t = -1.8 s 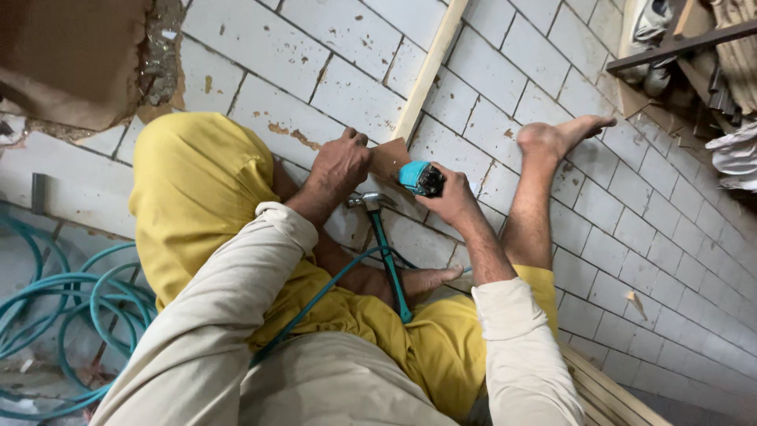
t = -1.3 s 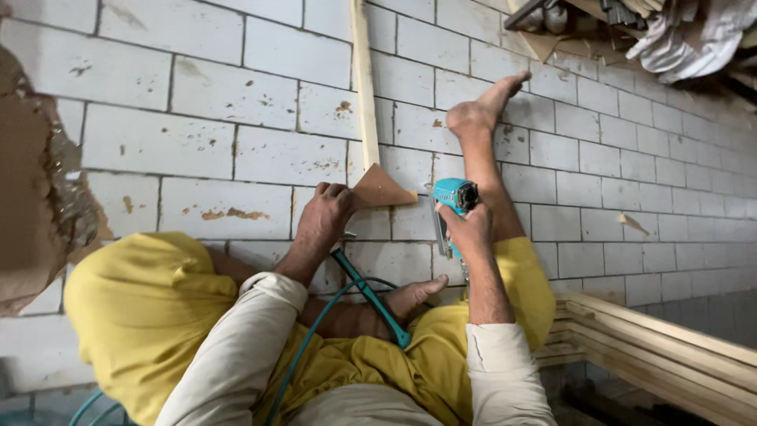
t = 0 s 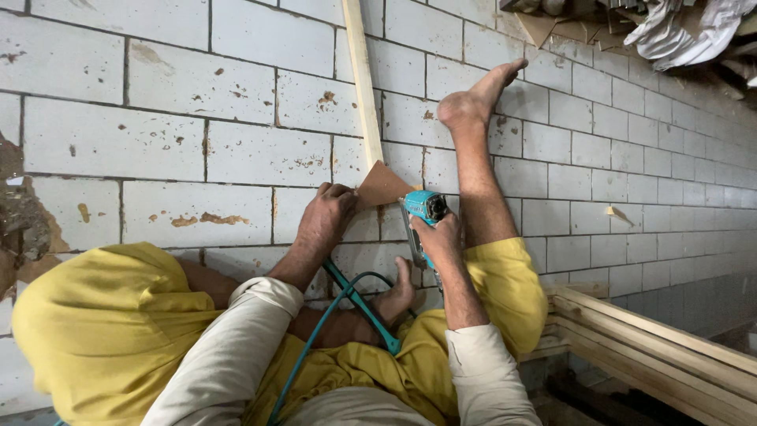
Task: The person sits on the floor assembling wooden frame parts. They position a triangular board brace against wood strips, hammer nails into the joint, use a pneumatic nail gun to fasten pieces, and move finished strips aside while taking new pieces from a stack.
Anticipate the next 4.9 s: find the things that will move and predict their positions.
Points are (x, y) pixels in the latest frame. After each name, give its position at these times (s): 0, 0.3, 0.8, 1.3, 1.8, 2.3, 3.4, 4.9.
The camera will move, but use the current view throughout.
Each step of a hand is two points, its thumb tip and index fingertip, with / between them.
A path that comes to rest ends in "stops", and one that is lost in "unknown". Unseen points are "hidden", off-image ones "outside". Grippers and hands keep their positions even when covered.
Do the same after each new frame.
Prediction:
teal pneumatic nail gun: (423, 209) (408, 211) (394, 214) (395, 216) (390, 216) (434, 223) (455, 258) (455, 258)
wooden strip frame: (362, 78) (365, 81) (365, 81) (363, 76) (365, 82) (347, 60) outside hidden
triangular board brace: (382, 187) (387, 186) (387, 185) (386, 183) (388, 184) (367, 186) (247, 191) outside
left hand: (354, 208)/(356, 198) (362, 213)/(360, 200) (365, 214)/(354, 188) (366, 214)/(352, 185) (367, 211)/(353, 187) (339, 207)/(339, 181) (248, 180)/(246, 174) outside
right hand: (411, 218)/(420, 218) (401, 222)/(406, 215) (392, 222)/(399, 216) (391, 224)/(399, 213) (389, 227)/(397, 214) (415, 219)/(426, 216) (534, 41)/(517, 84) (461, 68)/(530, 75)

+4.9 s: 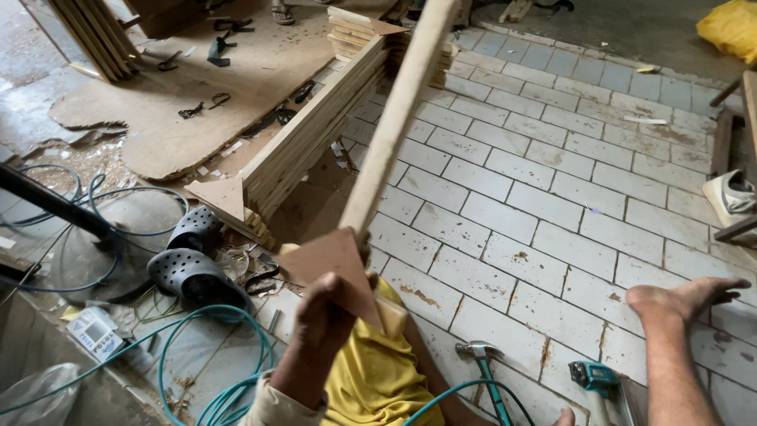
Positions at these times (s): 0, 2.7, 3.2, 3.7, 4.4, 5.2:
teal pneumatic nail gun: (597, 385) (597, 385) (597, 385) (597, 385) (587, 385) (615, 397)
wooden strip frame: (400, 109) hidden (366, 144) stops
triangular board brace: (335, 267) hidden (256, 192) stops
wooden strip frame: hidden outside (563, 236) (507, 205) (488, 232) (517, 204)
left hand: (334, 278)/(351, 236) (534, 317)/(540, 290) (440, 300)/(461, 278) (467, 283)/(472, 274) (461, 315)/(451, 302) (465, 321)/(463, 291)
right hand: (645, 261)/(740, 289) (717, 322)/outside (649, 281)/(677, 249) (567, 324)/(590, 296) (579, 412)/(610, 406) (688, 277)/(737, 315)

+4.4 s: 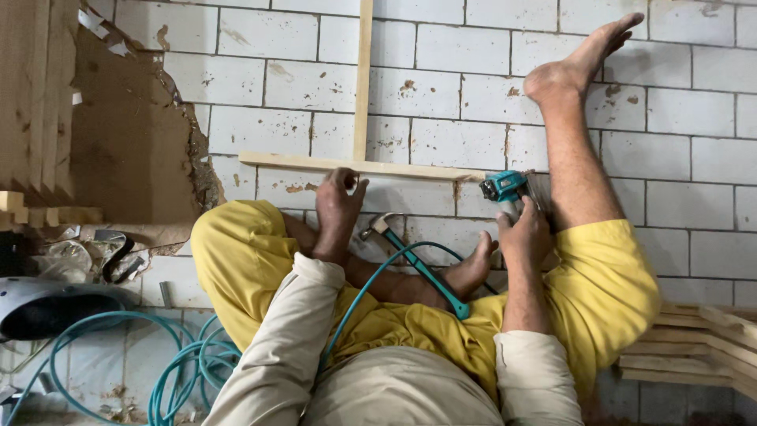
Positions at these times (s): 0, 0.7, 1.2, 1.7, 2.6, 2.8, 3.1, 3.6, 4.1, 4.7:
teal pneumatic nail gun: (505, 189) (526, 203) stops
wooden strip frame: (363, 71) (375, 22) outside (367, 51) stops
triangular board brace: hidden hidden hidden hidden (402, 204) (379, 143) (375, 164) (374, 170) stops
left hand: (371, 184)/(356, 175) (377, 186)/(365, 155) (390, 183)/(367, 150) (344, 152)/(325, 134) (346, 185)/(367, 191) (340, 165)/(345, 159) (339, 175)/(338, 166) (338, 180)/(337, 177) (336, 182)/(337, 178) (345, 192)/(340, 185)
right hand: (502, 216)/(526, 199) (588, 44)/(635, 67) (549, 58)/(593, 66) (596, 7)/(611, 40) (446, 191)/(449, 186) (430, 161)/(429, 154) (422, 183)/(417, 175) (420, 193)/(412, 185) stops

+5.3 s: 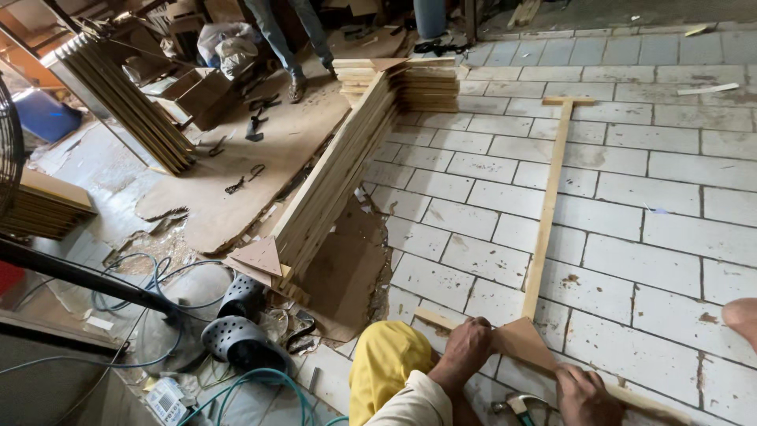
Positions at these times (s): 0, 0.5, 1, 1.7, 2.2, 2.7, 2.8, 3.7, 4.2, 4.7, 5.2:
teal pneumatic nail gun: (684, 425) (684, 425) outside outside outside stops
wooden strip frame: (550, 195) (550, 195) (550, 195) (550, 195) (534, 282) stops
triangular board brace: (524, 343) (521, 341) (520, 342) (525, 345) (523, 346) (523, 346) (524, 345) (528, 344) (532, 352) (537, 355) (537, 356)
left hand: (493, 348)/(488, 345) (498, 344)/(490, 328) (493, 350)/(489, 342) (496, 354)/(492, 343) (494, 355)/(490, 344) (494, 355)/(493, 349) (495, 356)/(493, 347) (522, 347)/(505, 312) (523, 353)/(515, 325) stops
right hand: (563, 380)/(557, 368) (561, 382)/(556, 373) outside outside (531, 297)/(560, 304) (523, 292)/(542, 298) (529, 299)/(550, 297) (558, 376)/(554, 373) (527, 297)/(551, 298) (514, 290)/(539, 287) (517, 290)/(540, 286)

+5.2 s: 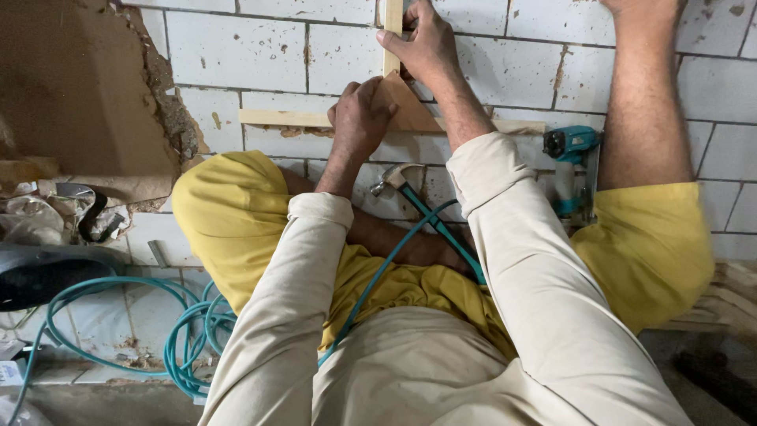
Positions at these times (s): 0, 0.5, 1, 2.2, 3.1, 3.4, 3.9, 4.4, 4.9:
teal pneumatic nail gun: (571, 151) (571, 151) (571, 151) (571, 151) (564, 140) (573, 136) (450, 68) (438, 68) (432, 69)
wooden strip frame: (393, 28) (393, 33) outside stops
triangular board brace: (406, 106) (405, 107) (401, 105) (400, 103) (402, 103) (403, 102) (415, 105) (422, 108) (420, 110)
left hand: (396, 110)/(379, 78) (395, 109)/(379, 79) (390, 106)/(377, 77) (390, 106)/(376, 73) (392, 103)/(377, 71) (393, 102)/(378, 72) (403, 105)/(392, 78) (406, 107)/(397, 82) (404, 109)/(399, 92)
right hand: (369, 26)/(397, 7) (379, 29)/(402, 12) (430, 132)/(429, 118) (431, 129)/(426, 119) (538, 152)/(578, 118) (554, 159)/(609, 123) (448, 93)/(454, 63) (448, 89)/(446, 56) (440, 88)/(441, 56)

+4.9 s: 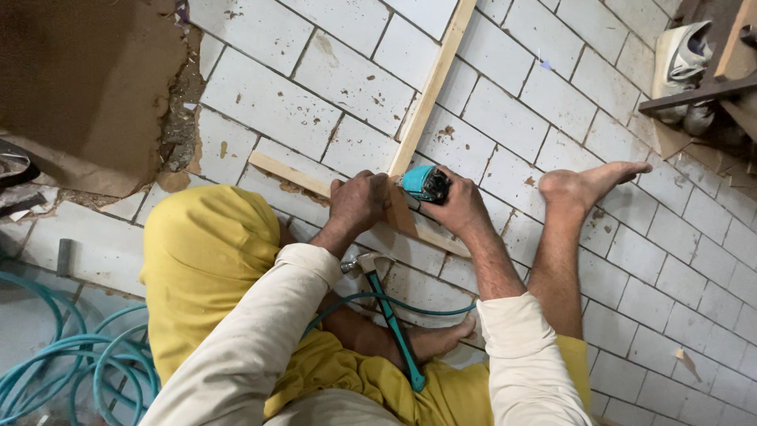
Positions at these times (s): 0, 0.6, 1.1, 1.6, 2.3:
teal pneumatic nail gun: (425, 185) (440, 237) (439, 234) (491, 267) (473, 304)
wooden strip frame: (434, 86) (434, 86) (434, 86) (434, 86) (450, 159)
left hand: (386, 204)/(386, 188) (384, 202)/(384, 181) (385, 201)/(383, 178) (397, 203)/(394, 174) (339, 197)/(344, 191)
right hand: (423, 200)/(430, 177) (435, 250)/(445, 229) (433, 249)/(442, 228) (475, 274)/(498, 249) (463, 303)/(480, 282)

